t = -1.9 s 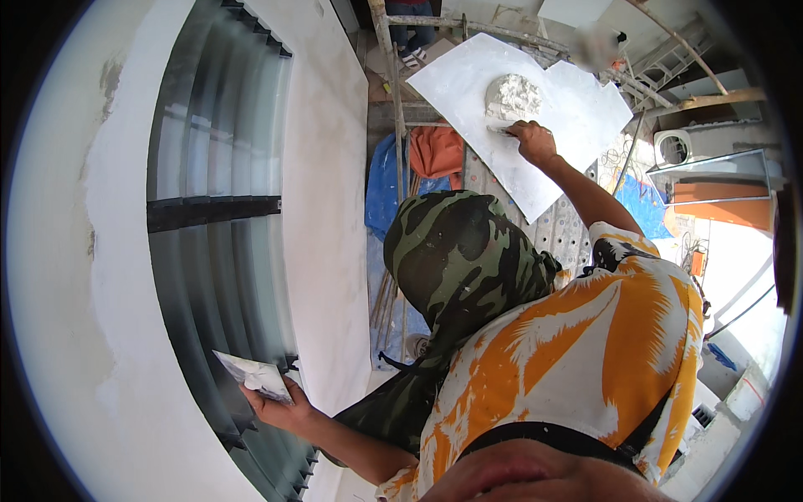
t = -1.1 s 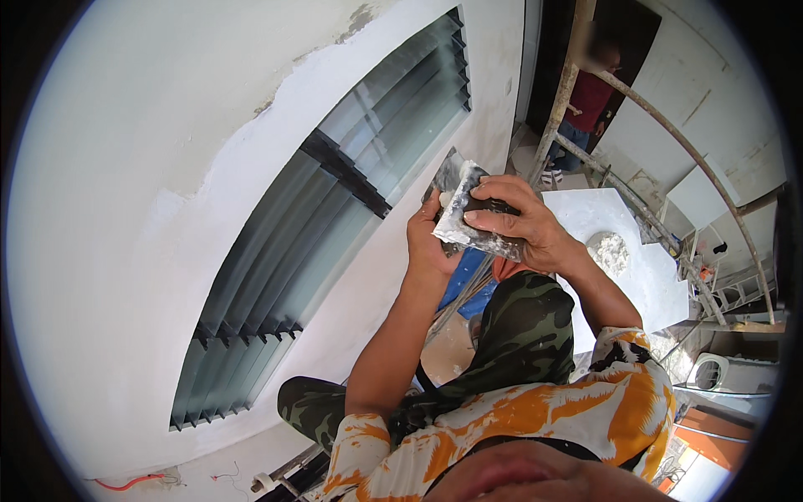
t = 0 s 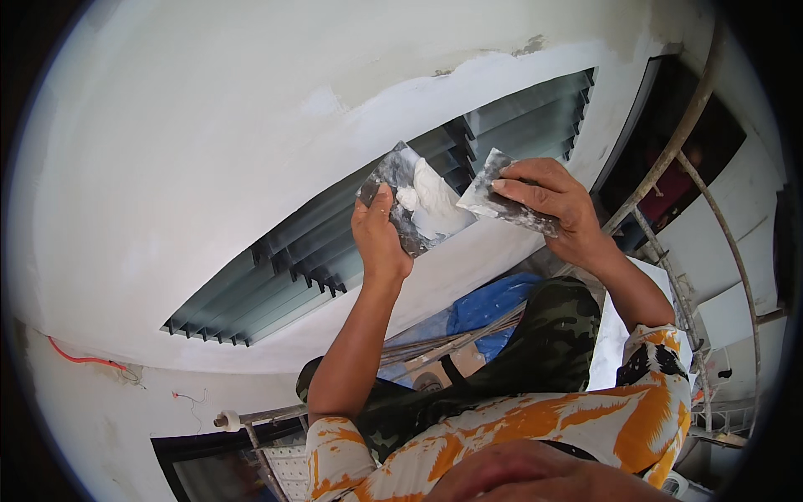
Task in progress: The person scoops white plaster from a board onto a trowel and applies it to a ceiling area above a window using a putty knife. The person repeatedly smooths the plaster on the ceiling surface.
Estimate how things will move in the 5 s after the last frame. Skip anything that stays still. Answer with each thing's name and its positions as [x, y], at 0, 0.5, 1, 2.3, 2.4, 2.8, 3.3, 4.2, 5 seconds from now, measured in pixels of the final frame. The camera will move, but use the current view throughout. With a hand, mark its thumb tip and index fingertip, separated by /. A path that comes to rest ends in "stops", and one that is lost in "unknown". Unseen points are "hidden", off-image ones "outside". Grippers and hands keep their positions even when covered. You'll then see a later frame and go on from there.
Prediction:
wide metal scraper blade: [414, 201] [351, 231] [338, 311] [333, 309] [333, 309] [331, 306] [335, 306] [325, 276] [313, 302]
small metal putty scraper: [504, 195] [431, 246] [544, 38] [455, 13] [388, 33] [396, 77] [438, 17] [357, 232] [558, 42]
left hand: [382, 189]/[388, 174] [322, 223]/[328, 215] [310, 298]/[319, 281] [305, 299]/[313, 283] [307, 299]/[314, 283] [303, 298]/[311, 279] [306, 297]/[316, 281] [297, 286]/[306, 273] [279, 312]/[284, 292]
right hand: [526, 212]/[504, 195] [454, 238]/[418, 239] [531, 53]/[539, 40] [459, 42]/[463, 18] [396, 63]/[400, 30] [407, 99]/[404, 70] [435, 41]/[444, 17] [380, 234]/[364, 231] [545, 57]/[550, 53]

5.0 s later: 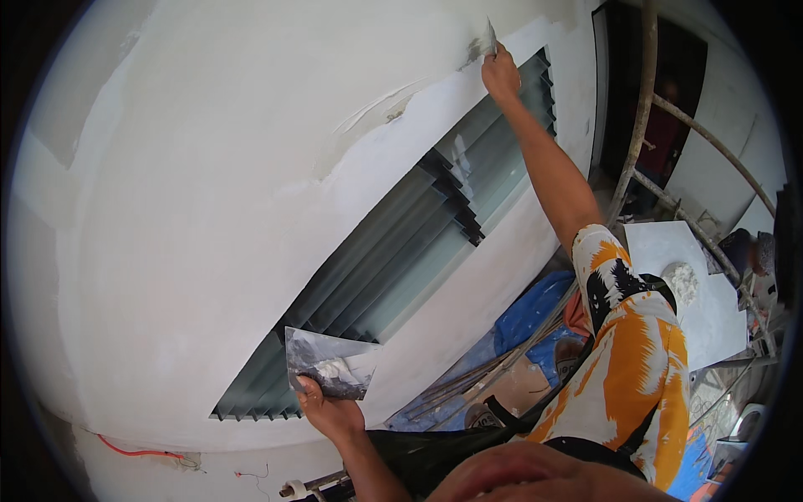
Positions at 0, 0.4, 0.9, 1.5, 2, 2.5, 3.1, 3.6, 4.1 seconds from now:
wide metal scraper blade: [330, 363] [346, 358] [355, 345] [355, 352] [354, 359] [351, 352] [338, 388] [331, 395] [332, 395]
small metal putty scraper: [491, 39] [480, 38] [349, 148] [321, 144] [433, 99] [326, 129] [312, 228] [333, 180] [315, 208]
left hand: [299, 377]/[302, 359] [312, 369]/[316, 350] [322, 353]/[329, 338] [323, 360]/[330, 345] [315, 365]/[319, 349] [317, 360]/[326, 345] [306, 400]/[310, 381] [300, 408]/[304, 386] [296, 404]/[300, 381]
right hand: [485, 59]/[488, 53] [485, 59]/[482, 41] [371, 167]/[363, 138] [338, 172]/[329, 136] [437, 122]/[433, 103] [344, 160]/[337, 126] [334, 237]/[300, 230] [342, 206]/[336, 176] [339, 228]/[305, 215]

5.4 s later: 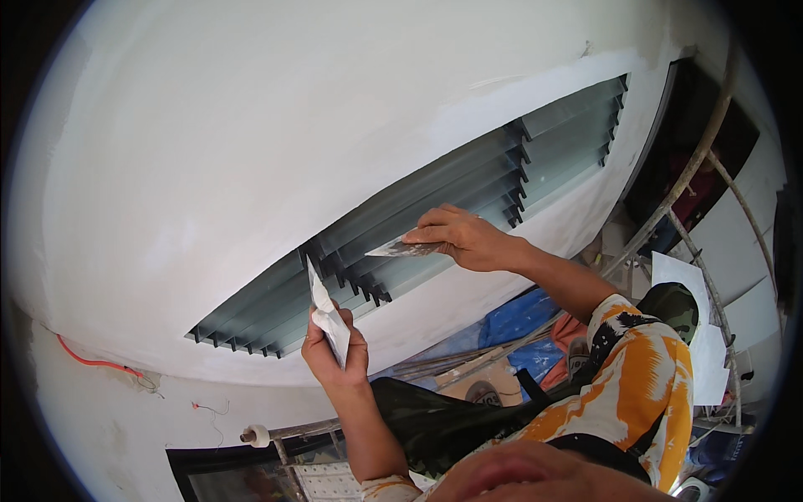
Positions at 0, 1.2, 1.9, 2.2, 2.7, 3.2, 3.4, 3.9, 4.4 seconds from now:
wide metal scraper blade: [327, 314] [370, 314] [367, 326] [366, 320] [387, 286] [459, 223] [504, 203] [388, 268] [395, 254]
small metal putty scraper: [408, 245] [476, 77] [485, 111] [387, 125] [429, 260] [486, 243] [477, 256] [467, 234] [488, 239]
left hand: [306, 311]/[316, 300] [326, 312]/[338, 290] [320, 327]/[332, 302] [316, 324]/[330, 300] [354, 291]/[366, 280] [470, 279]/[456, 238] [472, 284]/[466, 253] [372, 263]/[384, 248] [372, 254]/[367, 241]
right hand: [437, 240]/[413, 231] [454, 99]/[473, 77] [466, 138]/[476, 110] [392, 157]/[395, 120] [435, 246]/[411, 244] [484, 235]/[468, 233] [516, 200]/[502, 196] [485, 243]/[461, 231] [503, 237]/[479, 242]

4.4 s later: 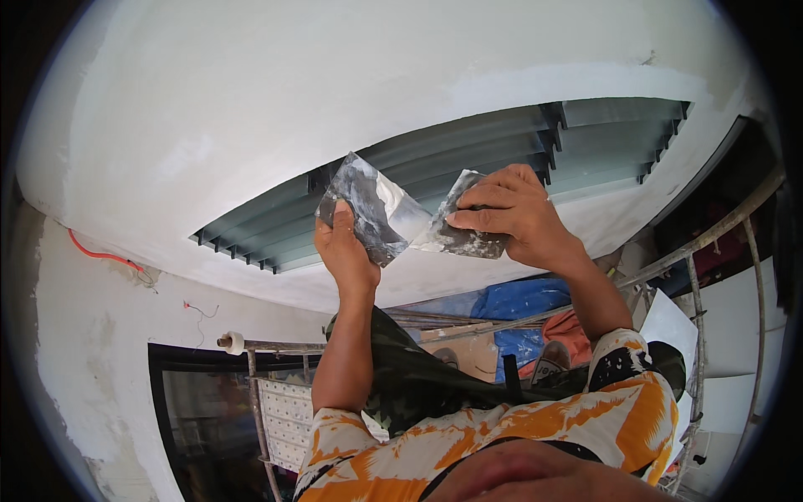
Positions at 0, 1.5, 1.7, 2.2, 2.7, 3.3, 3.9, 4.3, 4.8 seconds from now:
wide metal scraper blade: [373, 208] [280, 218] [289, 220] [398, 210] [604, 201] [689, 185] [679, 328] [700, 343] [721, 330]
small metal putty scraper: [462, 220] [600, 126] [591, 124] [474, 167] [655, 195] [698, 368] [718, 401] [673, 442] [743, 387]
left hand: [348, 203]/[350, 190] [257, 220]/[271, 210] [273, 221]/[278, 210] [400, 180]/[413, 175] [584, 145]/[603, 151] [678, 148]/[679, 144] [686, 294]/[687, 299] [715, 317]/[716, 323] [736, 293]/[735, 301]
right hand: [481, 222]/[448, 220] [596, 128]/[596, 124] [589, 127]/[590, 121] [490, 194]/[475, 149] [676, 210]/[660, 189] [700, 386]/[698, 369] [709, 417]/[722, 399] [673, 449]/[676, 442] [749, 392]/[749, 384]

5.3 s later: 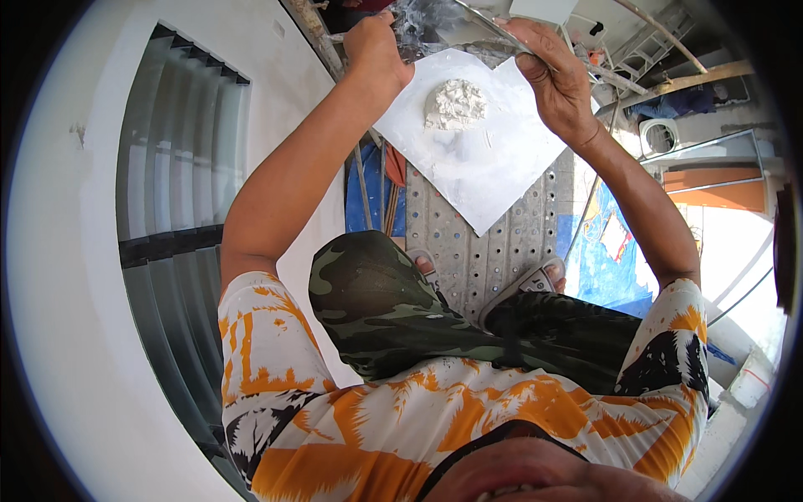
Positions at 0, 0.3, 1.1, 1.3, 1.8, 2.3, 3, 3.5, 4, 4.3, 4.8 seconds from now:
wide metal scraper blade: [424, 21] [423, 53] [400, 108] [500, 85] [635, 137] [644, 144] [654, 416] [479, 488] [482, 485] [486, 494] [458, 496]
small metal putty scraper: [492, 25] [475, 71] [534, 153] [615, 148] [643, 168] [659, 171] [641, 444] [462, 500] [466, 495] outside outside
left hand: [381, 13]/[382, 13] [390, 25]/[397, 23] [378, 73]/[381, 80] [480, 60]/[475, 60] [633, 169]/[625, 156] [619, 13]/outside [671, 126]/[671, 124] [646, 165]/[647, 165] [648, 266]/[648, 258] [638, 297]/[638, 290] [610, 359]/[614, 355]
right hand: [528, 55]/[512, 30] [515, 82]/[488, 59] [547, 159]/[546, 156] [624, 147]/[617, 143] [650, 178]/[643, 168] [665, 178]/[657, 169] [639, 451]/[639, 450] outside [465, 498]/[464, 496] outside [451, 498]/[445, 501]

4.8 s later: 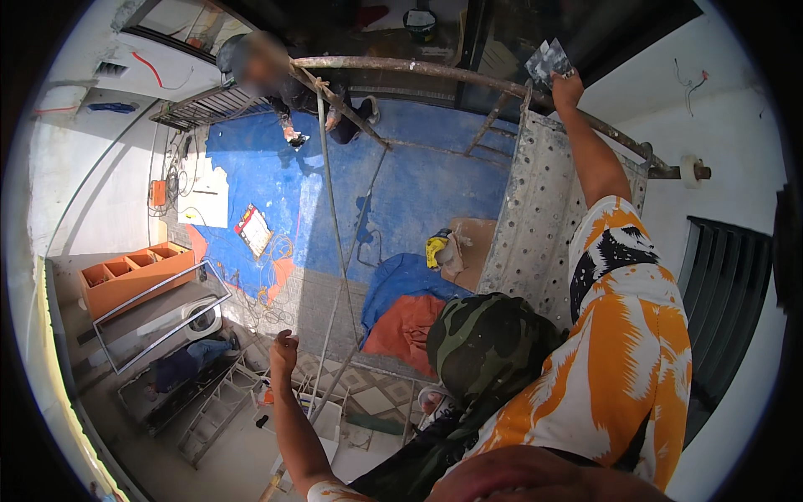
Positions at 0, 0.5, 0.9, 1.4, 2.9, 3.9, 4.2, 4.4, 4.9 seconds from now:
wide metal scraper blade: [538, 67] [547, 74] [559, 43] [237, 201] [228, 405] outside outside outside outside
small metal putty scraper: [555, 60] [552, 67] [584, 45] [238, 169] [206, 407] outside outside outside outside
left hand: [297, 340]/[289, 334] [366, 345]/[360, 333] [350, 460]/[348, 457] [435, 431]/[431, 426] [503, 457]/[501, 462] [510, 460]/[514, 444] [504, 468]/[506, 454] [501, 469]/[502, 456] [498, 468]/[499, 456]
right hand: [554, 72]/[564, 69] [557, 80]/[566, 75] [574, 47]/[578, 57] [255, 173]/[247, 164] [212, 406]/[202, 402] outside outside outside outside

